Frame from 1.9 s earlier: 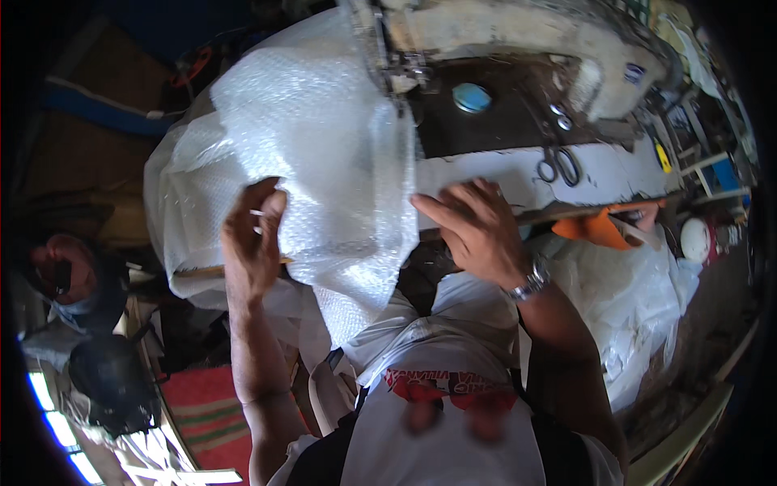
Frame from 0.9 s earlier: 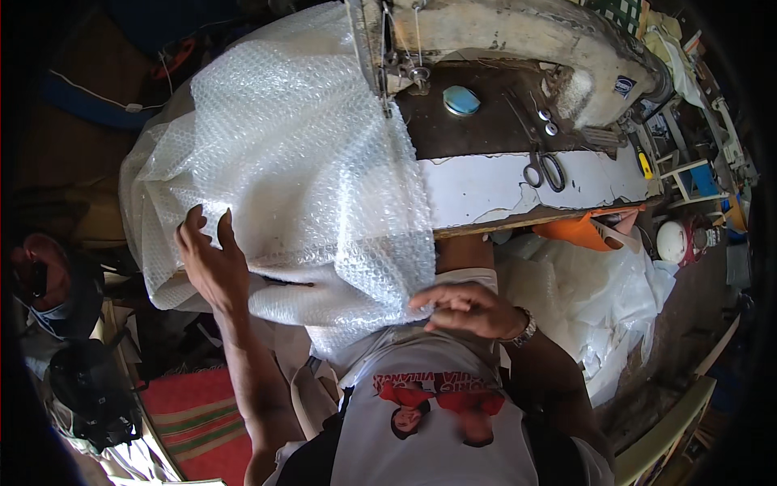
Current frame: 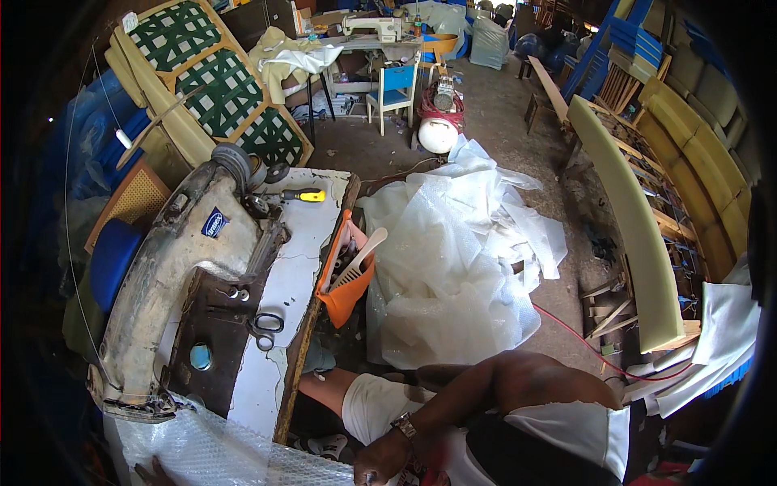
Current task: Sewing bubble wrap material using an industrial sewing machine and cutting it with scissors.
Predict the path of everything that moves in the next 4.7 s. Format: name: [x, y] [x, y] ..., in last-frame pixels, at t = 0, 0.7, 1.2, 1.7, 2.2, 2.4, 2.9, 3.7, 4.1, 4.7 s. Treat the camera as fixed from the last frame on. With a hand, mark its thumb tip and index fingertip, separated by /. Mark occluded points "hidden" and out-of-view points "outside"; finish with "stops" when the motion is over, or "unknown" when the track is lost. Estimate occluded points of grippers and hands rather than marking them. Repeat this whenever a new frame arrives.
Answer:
large bubble wrap sheet: [212, 456] [203, 483] outside outside outside outside [223, 485] outside outside outside
large metal scissors: [249, 322] [249, 322] [249, 319] [246, 303] [264, 369] [253, 382] [244, 383] [242, 390] [248, 399] [239, 434]
left hand: [156, 464]/[136, 461] [324, 446]/[284, 456] [296, 452]/[266, 444] [263, 480]/[255, 481] [301, 458]/[280, 459] [308, 461]/[284, 454] outside [312, 463]/[274, 479] [303, 462]/[289, 461] [303, 467]/[288, 463]
right hand: outside [308, 287]/[298, 279] [260, 331]/[256, 319] [265, 296]/[265, 294] [267, 356]/[271, 344] [253, 365]/[257, 356] [241, 364]/[241, 358] [244, 372]/[241, 370] [248, 382]/[244, 377] [236, 422]/[231, 415]

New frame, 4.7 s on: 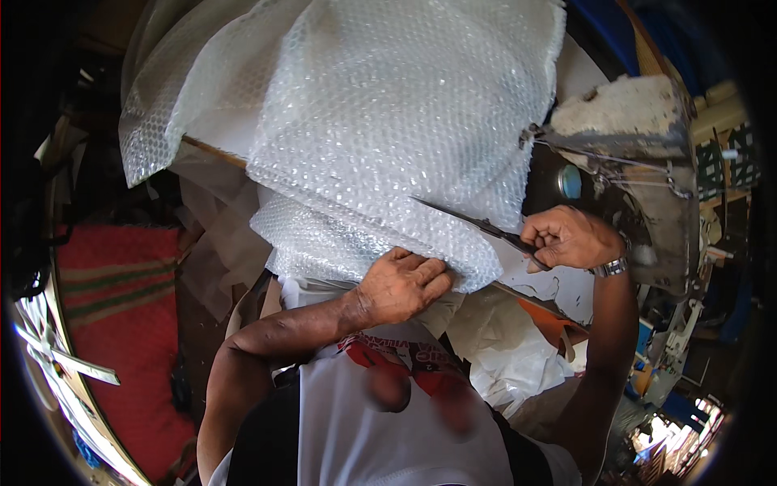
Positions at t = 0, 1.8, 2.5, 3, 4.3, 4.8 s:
large bubble wrap sheet: [382, 128] [341, 73] [411, 92] [424, 89] [411, 105] [423, 83]
large metal scissors: [492, 228] [393, 336] [575, 282] [570, 266] stops
bubble wrap offcut strip: hidden [304, 244] [342, 301] stops
left hand: [432, 291]/[443, 277] [389, 312]/[400, 302] [493, 234]/[520, 236] [474, 235]/[500, 232] [460, 254]/[488, 236] [455, 233]/[491, 227]
right hand: [531, 267]/[534, 256] [434, 367]/[438, 345] [569, 318]/[575, 316] [568, 315]/[580, 297] [492, 267]/[499, 229] [488, 274]/[494, 240]

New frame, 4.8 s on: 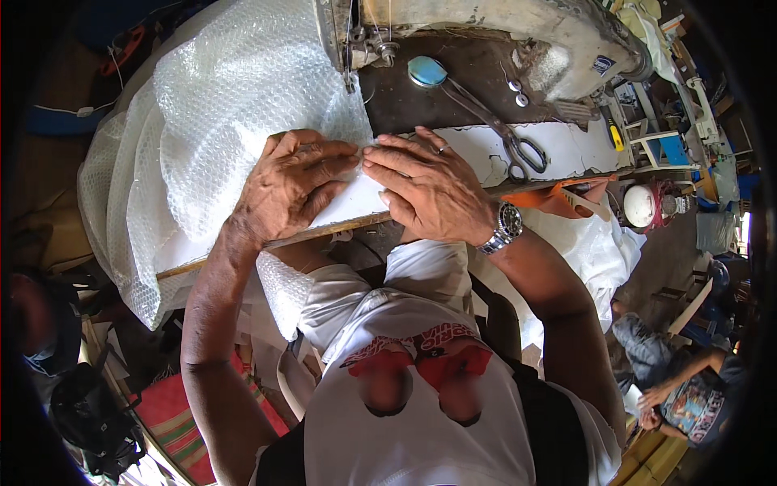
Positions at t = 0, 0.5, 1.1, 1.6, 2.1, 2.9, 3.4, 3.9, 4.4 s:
large bubble wrap sheet: [231, 122] [230, 117] [214, 122] [207, 125] [200, 112] [201, 101] [174, 118] [179, 135] [182, 130]
sewing machine handwheel: [636, 56] [636, 56] [636, 56] [636, 56] [636, 56] [636, 56] [654, 62] [644, 60] [645, 62]
left hand: [331, 188]/[351, 159] [332, 176]/[357, 159] [314, 170]/[343, 152] [334, 157]/[355, 136] [321, 140]/[344, 119] [304, 114]/[338, 94] [307, 99]/[328, 80] [311, 94]/[326, 76] [311, 92]/[328, 76]
right hand: [391, 195]/[371, 165] [394, 195]/[375, 164] [381, 190]/[362, 158] [385, 175]/[372, 141] [378, 159]/[369, 123] [375, 148]/[376, 107] [669, 72]/[679, 57] [647, 44]/[633, 44] [658, 54]/[647, 53]

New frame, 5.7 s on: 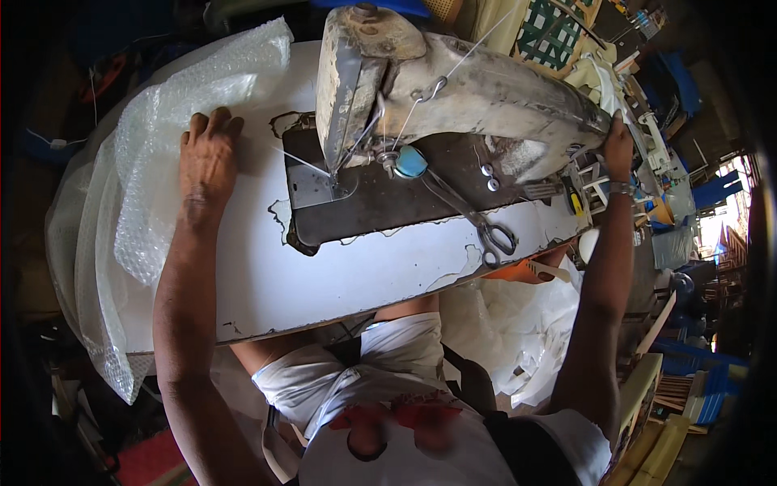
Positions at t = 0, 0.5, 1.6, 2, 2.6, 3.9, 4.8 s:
large bubble wrap sheet: [152, 170] [126, 175] [123, 252] [122, 239] [143, 206] [94, 367] hidden
large metal scissors: [474, 219] [474, 219] [323, 314] [268, 311] [447, 242] [483, 209] [483, 209]
left hand: [227, 141]/[241, 119] [208, 149]/[215, 132] [192, 284]/[188, 270] [192, 285]/[183, 273] [94, 311]/[95, 311] [103, 400]/[97, 392] unknown
right hand: [623, 116]/[613, 121] [559, 212]/[559, 201] [366, 381]/[353, 376] [290, 353]/[294, 362] [469, 307]/[462, 301] [378, 343]/[370, 332] [250, 323]/[249, 307]

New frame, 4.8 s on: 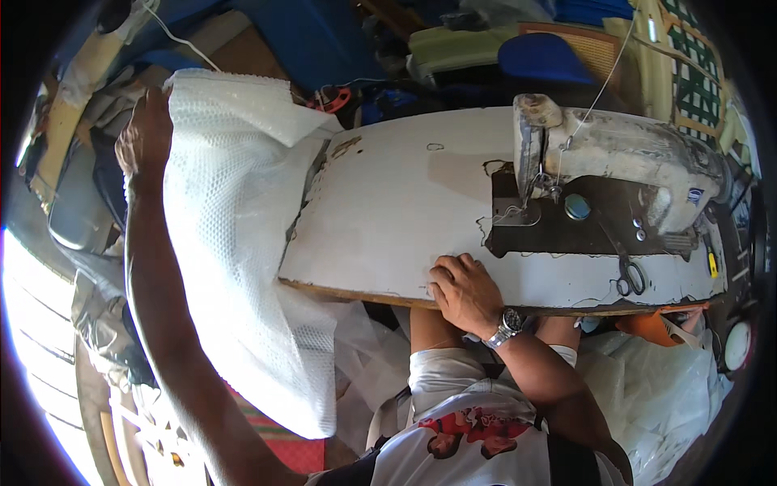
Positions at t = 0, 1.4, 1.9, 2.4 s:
large bubble wrap sheet: [243, 237] [154, 306] [172, 419] [239, 362]
right hand: [432, 287]/[436, 277] [418, 301]/[420, 274] [264, 416]/[259, 404] [283, 364]/[282, 336]

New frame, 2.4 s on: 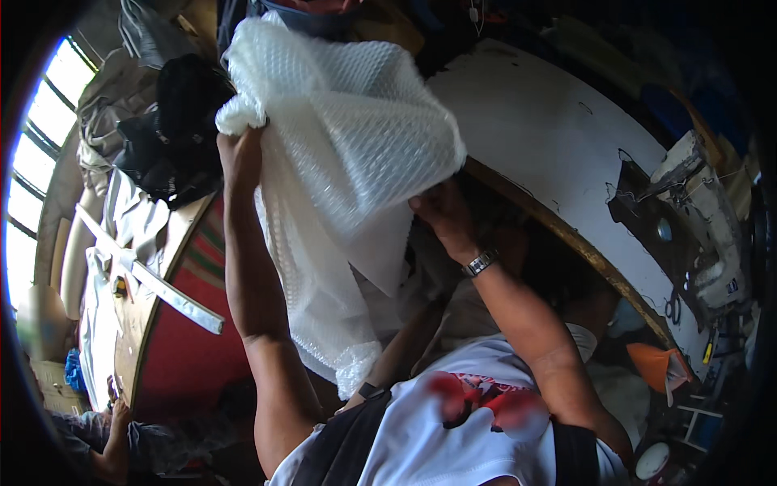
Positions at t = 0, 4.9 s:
large bubble wrap sheet: [340, 170] [540, 235]
left hand: [259, 115]/[258, 105] [444, 228]/[450, 212]
right hand: [413, 199]/[419, 169] [614, 236]/[592, 222]

